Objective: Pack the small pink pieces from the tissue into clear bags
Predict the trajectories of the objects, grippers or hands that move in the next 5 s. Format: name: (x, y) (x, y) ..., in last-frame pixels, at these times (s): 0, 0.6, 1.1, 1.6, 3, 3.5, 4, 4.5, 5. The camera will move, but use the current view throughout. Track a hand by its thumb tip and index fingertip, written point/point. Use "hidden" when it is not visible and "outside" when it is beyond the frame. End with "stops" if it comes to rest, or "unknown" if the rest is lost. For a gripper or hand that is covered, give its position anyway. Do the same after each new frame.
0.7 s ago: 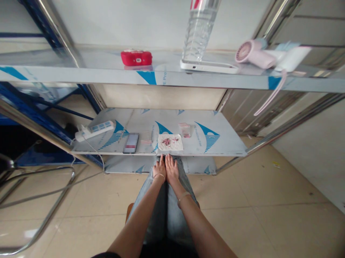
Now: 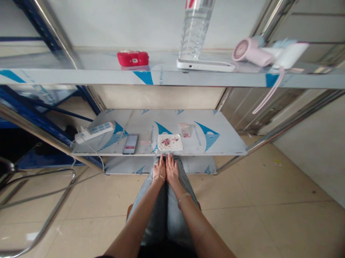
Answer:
small clear zip bag: (146, 141) (146, 141) (146, 141) (146, 141) (146, 141) (146, 141) (146, 142) (152, 146) (161, 151)
left hand: (162, 166)/(165, 159) (162, 167)/(165, 160) (163, 166)/(164, 163) (163, 167)/(165, 163) (164, 162)/(164, 158) (150, 143)/(148, 140) (147, 142)/(146, 144) (156, 147)/(158, 145) (160, 146)/(164, 146)
right hand: (168, 166)/(166, 157) (167, 166)/(166, 158) (168, 166)/(166, 159) (167, 167)/(165, 161) (170, 161)/(176, 160) (170, 159)/(171, 160) (170, 160)/(171, 157) (158, 148)/(156, 151) (162, 143)/(160, 149)

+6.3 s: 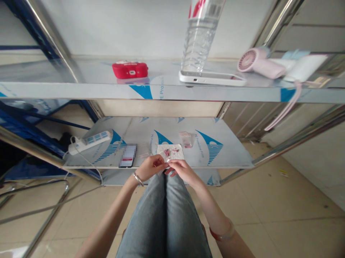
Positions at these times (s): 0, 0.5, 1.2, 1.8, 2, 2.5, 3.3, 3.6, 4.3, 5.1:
small clear zip bag: (166, 164) (168, 163) (170, 163) (169, 166) (169, 167) (169, 169) (164, 171) (159, 168) (156, 162) (158, 157)
left hand: (168, 165)/(163, 168) (170, 169)/(167, 166) (168, 163)/(168, 166) (165, 164)/(165, 167) (166, 166)/(167, 168) (165, 169)/(166, 172) (166, 176)/(165, 162) (165, 170)/(161, 161) (162, 161)/(159, 155) (165, 153)/(162, 149)
right hand: (168, 163)/(166, 167) (169, 165)/(167, 165) (174, 162)/(171, 165) (172, 166)/(169, 164) (171, 167)/(168, 165) (168, 171)/(167, 165) (166, 171)/(166, 163) (172, 157)/(172, 157) (168, 150)/(169, 152) (174, 154)/(173, 153)

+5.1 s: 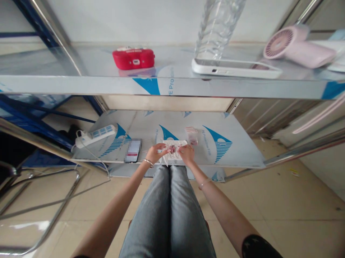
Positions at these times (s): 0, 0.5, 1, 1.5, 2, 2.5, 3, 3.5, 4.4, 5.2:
small clear zip bag: (163, 153) (166, 152) (166, 150) (166, 151) (171, 149) (166, 146) (167, 145) (171, 146) (170, 145) (170, 148)
left hand: (170, 151)/(167, 147) (172, 155)/(168, 146) (172, 152)/(167, 145) (172, 154)/(169, 145) (176, 152)/(174, 144) (174, 146)/(171, 141) (173, 145)/(171, 140) (177, 146)/(176, 140) (175, 142)/(173, 140) (173, 143)/(172, 142)
right hand: (179, 150)/(179, 150) (174, 143)/(174, 144) (181, 145)/(180, 144) (179, 144)/(179, 145) (177, 139)/(176, 140) (181, 148)/(180, 148) (180, 142)/(180, 144) (176, 138)/(177, 139) (180, 147)/(180, 147) (181, 149)/(180, 150)

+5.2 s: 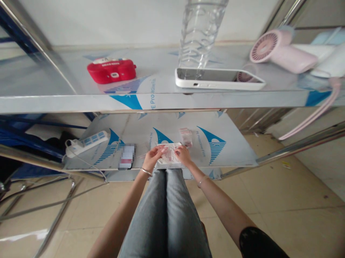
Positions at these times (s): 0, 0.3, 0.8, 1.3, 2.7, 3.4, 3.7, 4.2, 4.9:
small clear zip bag: (163, 153) (162, 153) (159, 152) (164, 153) (158, 152) (159, 153) (157, 153) (155, 154) (160, 159)
left hand: (165, 149)/(165, 146) (164, 148)/(165, 144) (154, 138)/(166, 142) (159, 142)/(168, 147) (153, 141)/(163, 144) (154, 144)/(163, 148) (153, 145)/(161, 148) (153, 144)/(161, 148) (161, 149)/(168, 154)
right hand: (176, 151)/(175, 152) (176, 151)/(175, 152) (176, 149)/(177, 150) (164, 141)/(166, 141) (175, 153)/(176, 150) (176, 151)/(177, 147) (178, 152)/(178, 148) (175, 146)/(178, 144) (163, 154)/(162, 153)

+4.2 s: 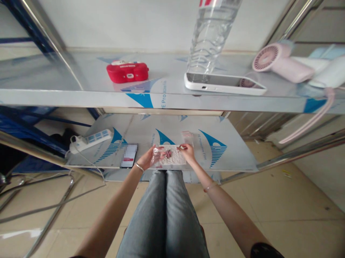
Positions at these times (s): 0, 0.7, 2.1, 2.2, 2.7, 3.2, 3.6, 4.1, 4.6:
small clear zip bag: (158, 155) (163, 159) (170, 164) (171, 166) (174, 163) (176, 163) (177, 167) (180, 175) (185, 179)
left hand: (156, 145)/(164, 148) (164, 149)/(171, 155) (166, 160)/(163, 160) (167, 161)/(164, 161) (170, 157)/(170, 159) (171, 156)/(169, 156) (172, 161)/(170, 162) (180, 171)/(178, 169) (186, 177)/(186, 179)
right hand: (177, 147)/(179, 146) (167, 154)/(165, 153) (177, 159)/(177, 158) (177, 160)/(178, 159) (177, 156)/(178, 157) (184, 157)/(184, 156) (184, 162)/(182, 161) (186, 170)/(182, 168) (187, 173)/(184, 174)

